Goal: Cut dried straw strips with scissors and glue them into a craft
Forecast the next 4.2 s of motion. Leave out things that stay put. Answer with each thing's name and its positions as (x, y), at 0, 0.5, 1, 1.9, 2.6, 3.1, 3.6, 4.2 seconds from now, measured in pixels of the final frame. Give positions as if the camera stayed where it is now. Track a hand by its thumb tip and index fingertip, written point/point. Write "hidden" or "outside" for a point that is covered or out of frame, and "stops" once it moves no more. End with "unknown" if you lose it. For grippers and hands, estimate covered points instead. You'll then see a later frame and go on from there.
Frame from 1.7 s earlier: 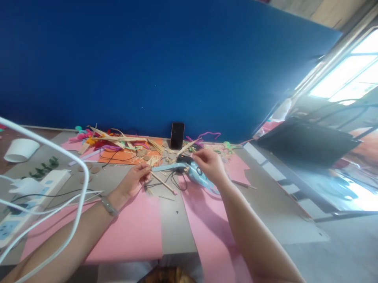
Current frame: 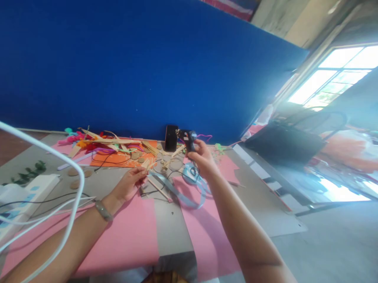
black hot glue gun: (187, 139) (170, 160) (172, 166) (170, 171) stops
left hand: (147, 172)/(145, 174) (147, 172)/(146, 175) (150, 174)/(147, 175) (151, 174)/(151, 177) stops
right hand: (189, 154)/(191, 143) (168, 170)/(169, 168) (172, 174)/(175, 179) (172, 178)/(171, 178) stops

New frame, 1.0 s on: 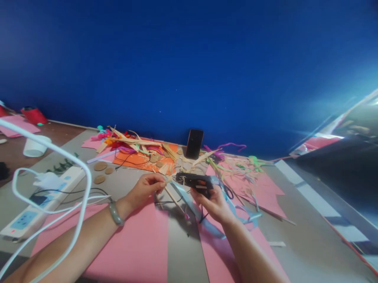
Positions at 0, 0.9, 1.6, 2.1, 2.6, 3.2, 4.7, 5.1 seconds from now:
black hot glue gun: (194, 182) (190, 187) stops

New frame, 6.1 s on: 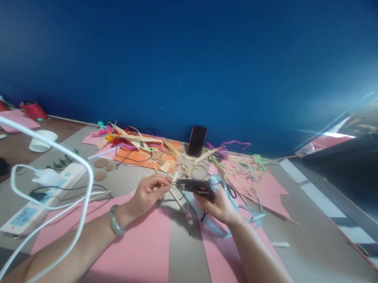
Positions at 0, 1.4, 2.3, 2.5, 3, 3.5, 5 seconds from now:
small dried straw craft piece: (174, 182) (177, 186) (182, 190) (182, 190) (182, 190) (182, 190) (154, 159)
black hot glue gun: (194, 186) (189, 173) stops
left hand: (169, 187)/(169, 189) (172, 191)/(172, 194) (176, 193)/(173, 201) (176, 193)/(174, 201) (178, 196)/(175, 201) (178, 195)/(175, 200) (155, 165)/(154, 167)
right hand: (195, 194)/(195, 196) (175, 199)/(176, 190) (179, 193)/(181, 196) (180, 192)/(181, 197) (179, 194)/(181, 199) (180, 191)/(183, 197) (212, 175)/(212, 176)

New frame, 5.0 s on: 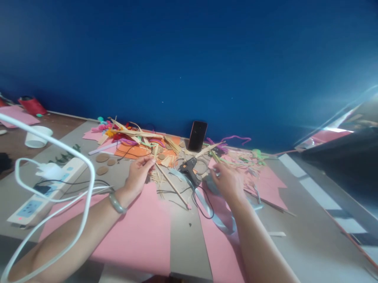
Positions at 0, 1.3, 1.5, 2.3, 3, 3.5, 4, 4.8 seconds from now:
small dried straw craft piece: (155, 154) (163, 160) (165, 163) (166, 165) (167, 168) stops
black hot glue gun: (189, 167) (189, 167) (188, 167) (188, 178) (184, 178) stops
left hand: (156, 159)/(155, 161) (161, 166)/(162, 169) (163, 167)/(164, 170) (165, 169)/(166, 172) (167, 171)/(167, 174) stops
right hand: (212, 169)/(212, 170) (212, 169)/(211, 172) (190, 178)/(191, 171) (188, 183)/(189, 186) (183, 185)/(186, 191) stops

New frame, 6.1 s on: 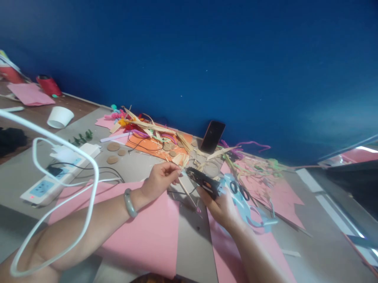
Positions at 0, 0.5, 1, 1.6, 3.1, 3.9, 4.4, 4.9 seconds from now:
small dried straw craft piece: (184, 167) (184, 167) (183, 167) (185, 167) (168, 150) (208, 213) (209, 216) (210, 217)
black hot glue gun: (203, 182) (201, 183) (201, 184) (202, 183) (226, 179) (221, 174) stops
left hand: (182, 171)/(181, 173) (181, 171)/(181, 173) (182, 171)/(181, 172) (182, 171)/(181, 173) (167, 155)/(167, 156) (191, 210)/(194, 209) stops
right hand: (200, 186)/(200, 191) (198, 189)/(199, 194) (198, 190)/(201, 195) (199, 187)/(201, 193) (227, 183)/(232, 175) (182, 165)/(180, 167) (155, 159)/(155, 160) (160, 172)/(163, 177)

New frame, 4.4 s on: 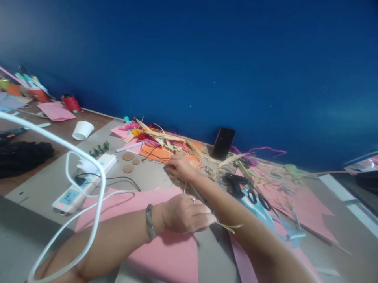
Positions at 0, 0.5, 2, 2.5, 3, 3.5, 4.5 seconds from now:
small dried straw craft piece: (229, 228) (230, 228) (219, 204) (194, 167) (195, 169) (222, 206) (219, 199)
short dried straw snippet: hidden hidden (189, 167) (200, 184) (198, 185) hidden hidden
left hand: (209, 223)/(212, 220) (209, 222)/(212, 221) (205, 206)/(208, 206) (192, 175)/(190, 175) (194, 177)/(192, 179) (207, 208)/(210, 208) (204, 201)/(207, 202)
right hand: (167, 168)/(167, 168) (173, 181)/(176, 186) (191, 164)/(193, 168) (202, 183)/(203, 187) (203, 181)/(204, 185) (201, 177)/(202, 182) (163, 160)/(164, 162)

